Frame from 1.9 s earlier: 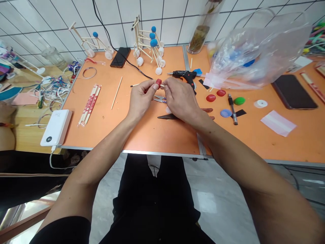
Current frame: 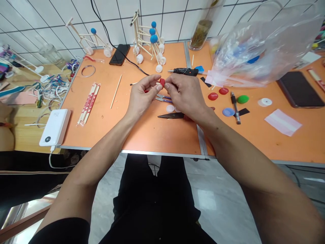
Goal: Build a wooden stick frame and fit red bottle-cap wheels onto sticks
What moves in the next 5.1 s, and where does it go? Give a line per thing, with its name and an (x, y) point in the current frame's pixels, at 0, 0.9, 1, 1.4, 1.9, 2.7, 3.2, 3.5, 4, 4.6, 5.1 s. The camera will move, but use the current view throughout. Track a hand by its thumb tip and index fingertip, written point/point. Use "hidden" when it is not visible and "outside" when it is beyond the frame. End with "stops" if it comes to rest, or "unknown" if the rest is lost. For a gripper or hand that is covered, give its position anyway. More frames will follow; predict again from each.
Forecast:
red bottle cap: hidden hidden hidden hidden (142, 95) (145, 86) (153, 87) (154, 87) (158, 82) (158, 82) (150, 77)
left hand: (165, 79)/(160, 77) (164, 77)/(156, 87) (164, 77)/(156, 87) (167, 80)/(157, 90) (155, 71)/(151, 86) (148, 95)/(151, 78) (157, 94)/(161, 78) (159, 95)/(163, 77) (165, 86)/(158, 77) (164, 87)/(159, 77) (156, 78)/(151, 71)
right hand: (163, 80)/(160, 89) (162, 83)/(160, 90) (161, 83)/(160, 89) (160, 85)/(159, 92) (164, 82)/(162, 91) (160, 82)/(160, 90) (159, 87)/(158, 90) (162, 87)/(159, 91) (164, 83)/(161, 88) stops

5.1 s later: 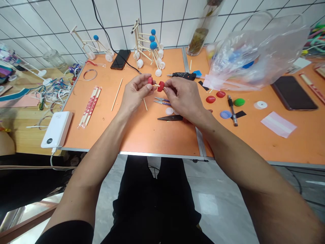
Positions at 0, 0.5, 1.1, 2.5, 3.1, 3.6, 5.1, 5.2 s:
red bottle cap: (161, 87) (155, 112) stops
short wooden stick: (157, 85) (154, 112) stops
small blue-handled snips: (162, 102) (162, 102) (163, 100) (167, 84) (162, 79) (157, 84) stops
left hand: (155, 82)/(151, 75) (145, 79)/(146, 75) (143, 78)/(147, 71) (142, 80)/(146, 70) (143, 77)/(146, 71) (146, 78)/(148, 72) (150, 79)/(150, 80) (151, 78)/(150, 81)
right hand: (165, 88)/(160, 92) (167, 100)/(165, 100) (165, 102)/(164, 99) (165, 89)/(168, 86) (162, 86)/(158, 76) (160, 90)/(156, 79) (165, 89)/(160, 86) (166, 89)/(160, 85)

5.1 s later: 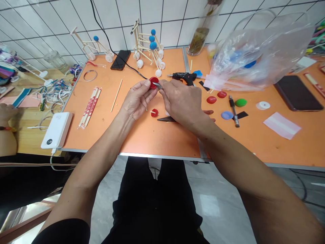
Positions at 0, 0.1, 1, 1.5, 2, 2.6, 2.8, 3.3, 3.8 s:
left hand: (150, 79)/(150, 80) (150, 79)/(150, 82) (150, 79)/(150, 80) (149, 79)/(150, 80) (151, 78)/(150, 81) (156, 80)/(154, 81) stops
right hand: (164, 90)/(159, 87) (166, 90)/(160, 86) (164, 89)/(160, 87) (166, 89)/(160, 85) (164, 90)/(160, 86) (155, 86)/(154, 94) (158, 89)/(154, 91) (156, 89)/(154, 91) (154, 88)/(155, 94)

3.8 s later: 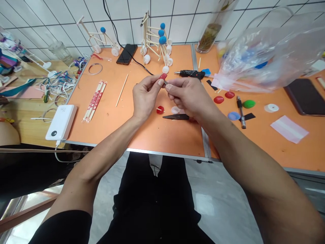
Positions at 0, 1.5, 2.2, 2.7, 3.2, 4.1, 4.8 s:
right hand: (162, 84)/(162, 90) (164, 88)/(165, 92) (169, 91)/(163, 91) (164, 84)/(171, 86) (164, 86)/(169, 91) (168, 90)/(164, 90) (165, 89)/(164, 92)

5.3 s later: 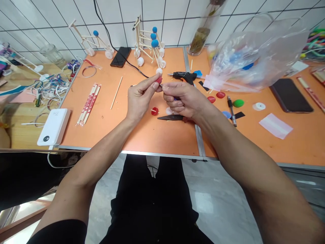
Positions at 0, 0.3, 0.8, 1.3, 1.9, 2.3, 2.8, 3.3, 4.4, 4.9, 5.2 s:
right hand: (158, 87)/(157, 95) (161, 89)/(158, 92) (157, 86)/(158, 90) (160, 84)/(159, 90) (158, 88)/(159, 94) (158, 86)/(164, 93) (165, 92)/(161, 93) (162, 89)/(159, 94) (160, 91)/(162, 97) (161, 93)/(159, 95) (156, 84)/(160, 91)

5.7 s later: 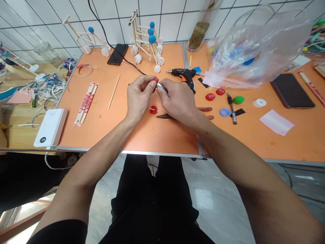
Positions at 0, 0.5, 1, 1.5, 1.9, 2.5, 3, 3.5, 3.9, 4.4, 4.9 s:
red bottle cap: (156, 80) (157, 78) (156, 77) (158, 79) (155, 81) (151, 78) (148, 75) (150, 76) (154, 77) stops
left hand: (159, 78)/(158, 79) (160, 77)/(156, 80) (160, 75)/(153, 80) (162, 78)/(151, 83) (159, 80)/(150, 84) (159, 77)/(151, 84) (145, 68)/(143, 76) (146, 70)/(149, 74) (151, 68)/(152, 76) stops
right hand: (158, 88)/(157, 91) (158, 87)/(157, 90) (153, 82)/(156, 92) (155, 85)/(157, 93) (162, 90)/(158, 92) (160, 90)/(158, 90) (156, 90)/(156, 87) (157, 88)/(157, 85) stops

